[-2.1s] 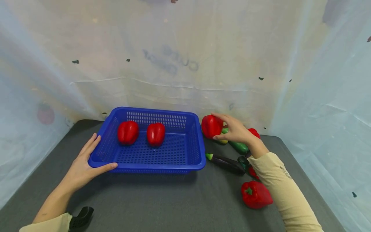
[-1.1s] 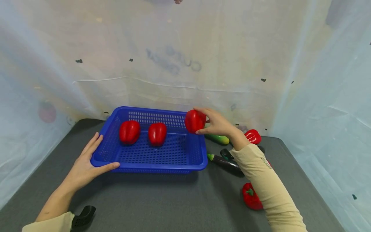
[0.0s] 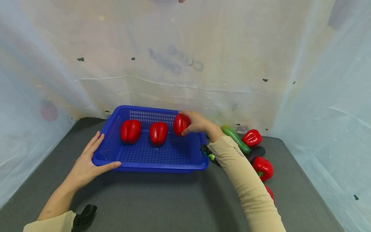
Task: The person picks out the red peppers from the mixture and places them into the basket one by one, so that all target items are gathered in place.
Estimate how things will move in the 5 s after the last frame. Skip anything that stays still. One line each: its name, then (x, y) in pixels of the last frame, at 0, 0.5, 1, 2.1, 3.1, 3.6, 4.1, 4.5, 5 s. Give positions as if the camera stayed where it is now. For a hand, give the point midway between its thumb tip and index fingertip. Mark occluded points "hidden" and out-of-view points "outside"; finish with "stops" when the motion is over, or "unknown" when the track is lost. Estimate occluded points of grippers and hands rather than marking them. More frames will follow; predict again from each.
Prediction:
red bell pepper: (182, 125) (181, 130) (181, 134) stops
right hand: (178, 123) (176, 129) (177, 132) (177, 131) (183, 122) (192, 123) (202, 125) (211, 126) (221, 128)

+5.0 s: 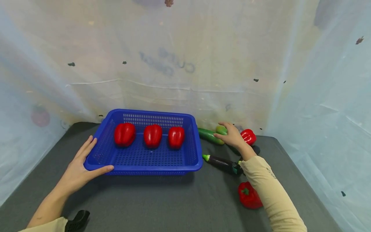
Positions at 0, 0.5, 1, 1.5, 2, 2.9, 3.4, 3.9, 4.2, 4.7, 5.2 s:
red bell pepper: (248, 137) (248, 137) (248, 137) (248, 137) (245, 137) (246, 138) (244, 137) (244, 134) (241, 131) (232, 124) (224, 124)
right hand: (215, 129) (224, 131) (229, 133) (237, 133) (240, 134) (244, 135) (242, 135) (241, 132) (239, 128) (228, 122) (222, 123)

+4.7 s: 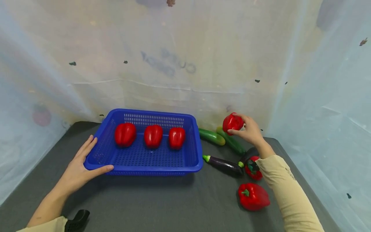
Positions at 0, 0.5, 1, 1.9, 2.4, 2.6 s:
red bell pepper: (233, 124) (226, 123) (221, 117) (206, 110) (192, 112) (187, 113)
right hand: (230, 123) (223, 123) (218, 117) (204, 111) (190, 113) (183, 114)

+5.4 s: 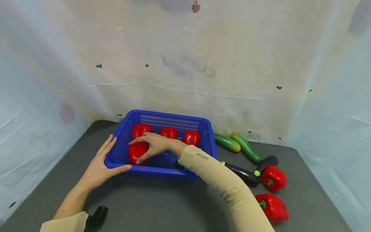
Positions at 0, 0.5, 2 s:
right hand: (130, 154) (128, 155) (138, 142)

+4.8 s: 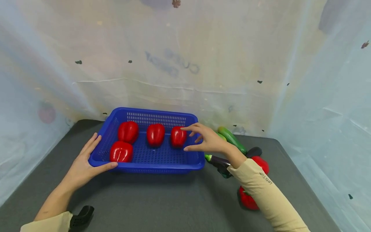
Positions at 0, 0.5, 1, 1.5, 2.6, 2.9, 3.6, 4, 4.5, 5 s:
red bell pepper: (250, 197) (250, 197) (250, 197) (250, 197) (250, 197) (250, 197) (255, 194) (250, 188) (238, 182) (235, 181)
right hand: (181, 140) (196, 142) (204, 149) (213, 162) (230, 187) (233, 190) (237, 193) (233, 187) (224, 176) (222, 171)

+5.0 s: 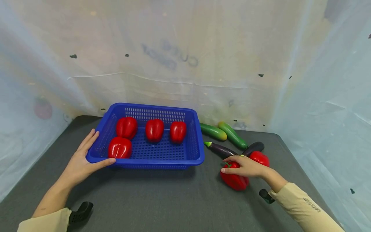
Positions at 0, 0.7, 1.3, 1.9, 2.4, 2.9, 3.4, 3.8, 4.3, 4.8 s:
red bell pepper: (235, 177) (232, 178) (228, 177) (224, 172) (224, 174) (224, 174) (223, 170) (225, 157) (223, 145) (213, 138)
right hand: (222, 167) (227, 175) (225, 177) (219, 170) (222, 174) (221, 174) (220, 170) (223, 159) (221, 147) (211, 138)

